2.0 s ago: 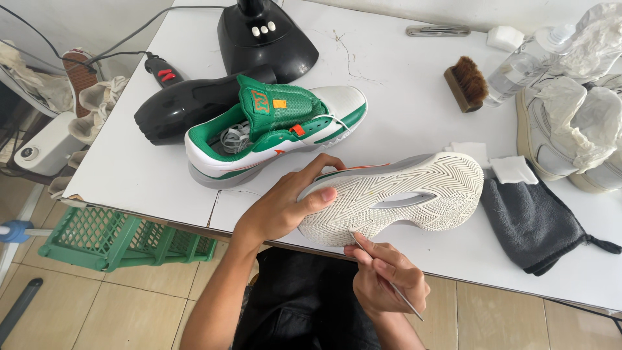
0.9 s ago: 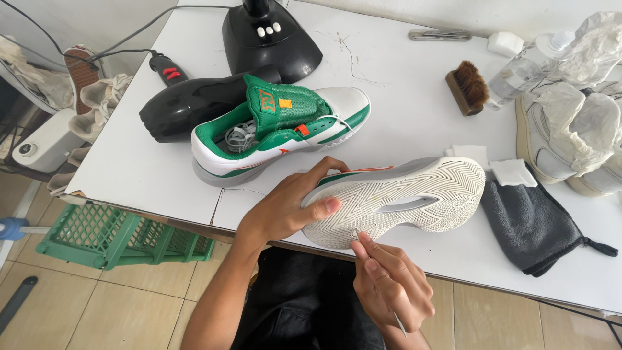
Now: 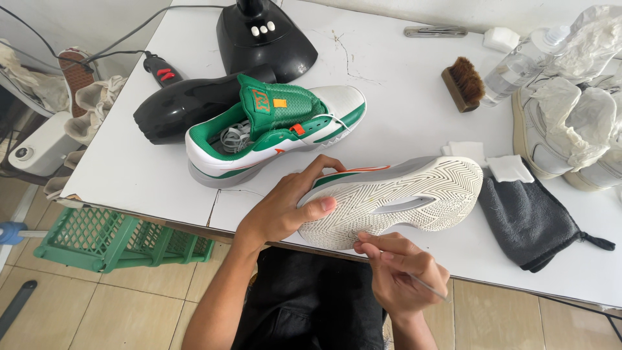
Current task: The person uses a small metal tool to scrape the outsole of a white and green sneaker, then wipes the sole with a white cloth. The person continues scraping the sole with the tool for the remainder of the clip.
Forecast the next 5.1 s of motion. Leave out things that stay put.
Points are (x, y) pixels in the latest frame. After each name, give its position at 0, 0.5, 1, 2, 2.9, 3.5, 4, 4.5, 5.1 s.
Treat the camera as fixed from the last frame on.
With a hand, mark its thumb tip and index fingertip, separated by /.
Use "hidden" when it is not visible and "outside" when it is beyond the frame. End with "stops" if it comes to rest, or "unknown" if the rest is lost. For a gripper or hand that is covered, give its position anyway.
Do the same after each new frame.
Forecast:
thin metal scraping tool: (404, 270) (397, 269) (401, 267) (402, 292) (417, 262) (410, 265) (397, 275) (399, 257) (469, 246)
left hand: (335, 201)/(344, 178) (336, 200)/(344, 178) (335, 203)/(343, 180) (341, 218)/(346, 183) (339, 211)/(346, 181) (341, 209)/(345, 183) (340, 204)/(346, 182) (336, 199)/(342, 180) (330, 212)/(344, 183)
right hand: (368, 244)/(388, 265) (361, 242)/(381, 262) (358, 245)/(377, 259) (365, 263)/(387, 278) (381, 246)/(402, 259) (372, 251)/(389, 263) (375, 248)/(387, 271) (376, 244)/(391, 251) (432, 228)/(459, 235)

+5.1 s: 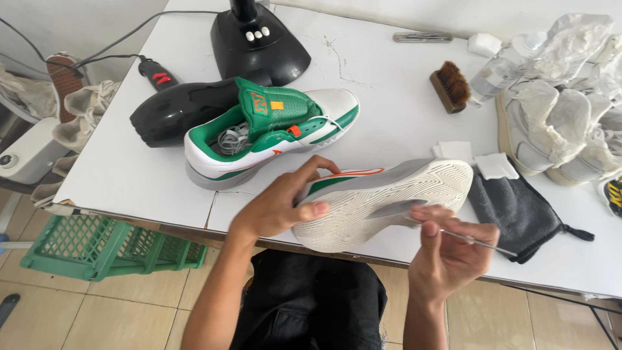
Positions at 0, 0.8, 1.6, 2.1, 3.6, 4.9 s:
white and green sneaker: (383, 203) (383, 207) (384, 210) (390, 154) (360, 138) (360, 138)
thin metal scraping tool: (461, 236) (516, 220) (525, 217) (544, 233) (388, 173) hidden
bundle of white shoelaces: (231, 141) (231, 141) (231, 141) (231, 141) hidden (430, 161)
left hand: (328, 207)/(340, 180) (368, 213)/(352, 173) (344, 238)/(333, 179) (365, 171)/(390, 148) (233, 123)/(240, 126) (277, 146)/(257, 144)
right hand: (426, 221)/(452, 227) (506, 208)/(512, 217) (515, 203)/(517, 213) (527, 212)/(536, 218) (393, 150)/(383, 179) (422, 182)/(442, 164)

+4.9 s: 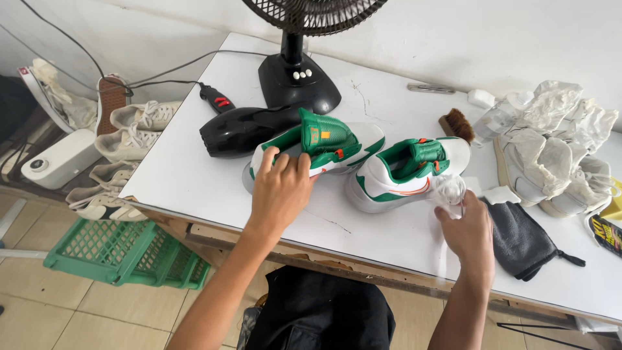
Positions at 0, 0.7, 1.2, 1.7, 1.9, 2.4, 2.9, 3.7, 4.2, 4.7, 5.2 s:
white and green sneaker: (408, 171) (406, 155) (408, 138) stops
white and green sneaker: (316, 154) (312, 173) (362, 202) (376, 211) (378, 213) (376, 219) stops
thin metal scraping tool: hidden hidden (484, 196) (492, 169) (495, 159) (484, 152) (474, 146) (508, 155) (414, 248) (404, 270) (400, 272)
bundle of white shoelaces: (448, 192) (445, 180) (451, 181) (459, 183) stops
left hand: (315, 171)/(299, 168) (294, 162)/(285, 169) (331, 176)/(326, 193) (365, 182)/(338, 197) (368, 184)/(340, 199) (367, 191)/(341, 201) (366, 189)/(343, 200) (366, 190)/(342, 199) (367, 187)/(337, 192) (368, 182)/(332, 186) (366, 181)/(334, 193)
right hand: (437, 212)/(453, 198) (394, 209)/(426, 180) (475, 195)/(485, 176) (451, 216)/(469, 170) (463, 198)/(501, 153) (470, 161)/(470, 162) (478, 147)/(470, 150) (554, 138)/(546, 142) (407, 243)/(427, 253) (389, 265)/(425, 283) (384, 269)/(405, 278)

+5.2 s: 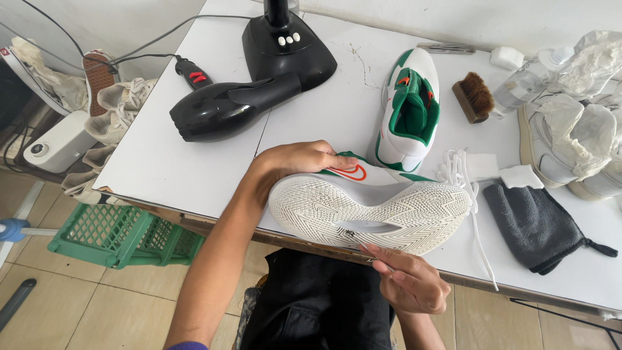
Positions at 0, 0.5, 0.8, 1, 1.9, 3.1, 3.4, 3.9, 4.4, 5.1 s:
thin metal scraping tool: (394, 267) (397, 258) (404, 254) (405, 258) (401, 259) (415, 248) (437, 241) (418, 261) stops
left hand: (359, 162)/(322, 177) (363, 164)/(322, 174) (361, 164)/(328, 183) (361, 164)/(328, 183) (361, 163)/(328, 183) (293, 273)/(329, 178) (312, 236)/(338, 178) (309, 221)/(341, 178) stops
right hand: (376, 263)/(398, 275) (389, 250)/(413, 265) (396, 244)/(417, 260) (395, 247)/(416, 265) (390, 251)/(412, 269) (415, 241)/(426, 250) (415, 232)/(438, 240) (400, 246)/(424, 265) (394, 252)/(420, 266) (398, 248)/(421, 265)

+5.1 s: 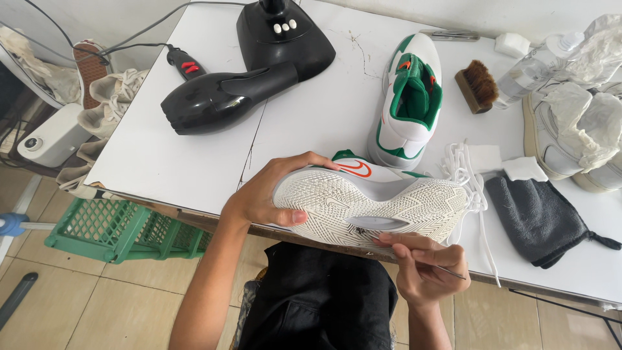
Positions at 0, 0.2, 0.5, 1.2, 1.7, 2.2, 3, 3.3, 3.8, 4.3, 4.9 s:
thin metal scraping tool: (416, 257) (413, 257) (419, 257) (400, 265) (410, 252) (403, 255) (391, 259) (400, 252) (395, 257) (399, 250) (400, 251)
right hand: (396, 243)/(420, 260) (394, 250)/(421, 261) (404, 245)/(425, 260) (371, 256)/(396, 269) (392, 242)/(415, 257) (380, 244)/(403, 261) (368, 240)/(389, 256) (380, 241)/(404, 256) (371, 241)/(392, 256) (380, 242)/(404, 255) (377, 239)/(402, 254)

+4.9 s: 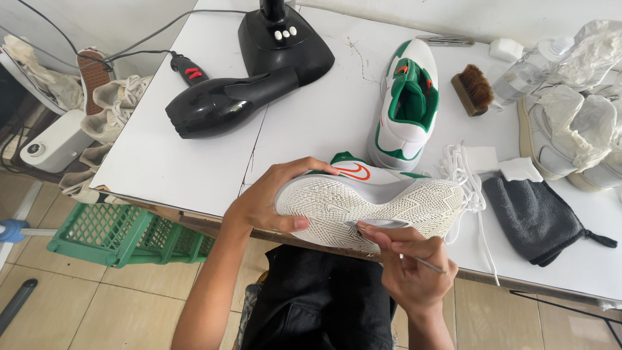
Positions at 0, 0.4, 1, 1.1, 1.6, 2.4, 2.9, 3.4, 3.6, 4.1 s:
thin metal scraping tool: (399, 250) (419, 236) (411, 256) (410, 260) (406, 263) (404, 260) (406, 261) (406, 261) stops
left hand: (308, 224)/(336, 174) (286, 209)/(335, 175) (297, 204)/(334, 175) stops
right hand: (377, 239)/(401, 253) (405, 225)/(421, 237) (387, 243)/(412, 261) (387, 245)/(410, 262) (384, 243)/(403, 281) (382, 250)/(410, 266) (382, 250)/(410, 266) (386, 248)/(408, 264) (387, 244)/(412, 263) (390, 243)/(413, 260)

